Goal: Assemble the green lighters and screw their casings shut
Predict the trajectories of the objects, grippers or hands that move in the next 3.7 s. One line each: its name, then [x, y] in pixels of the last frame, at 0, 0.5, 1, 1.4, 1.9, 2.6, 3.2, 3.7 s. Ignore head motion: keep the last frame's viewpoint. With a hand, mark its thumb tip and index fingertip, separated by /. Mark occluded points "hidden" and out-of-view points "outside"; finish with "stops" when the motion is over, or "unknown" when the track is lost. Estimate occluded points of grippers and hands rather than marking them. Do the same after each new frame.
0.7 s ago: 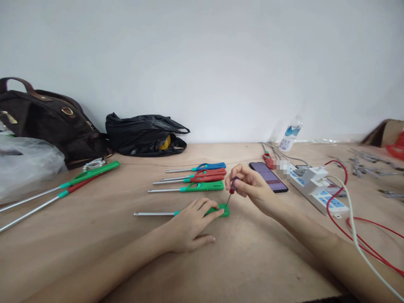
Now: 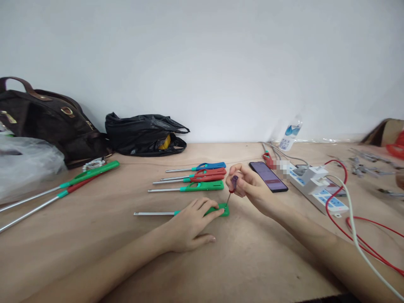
right hand: [235, 178]/[231, 179] [233, 179]/[230, 179] [238, 171]/[229, 177] [238, 173]/[229, 179] [233, 180]/[234, 177] [241, 170]/[234, 179] [241, 172]/[236, 174] [224, 206]/[226, 208]

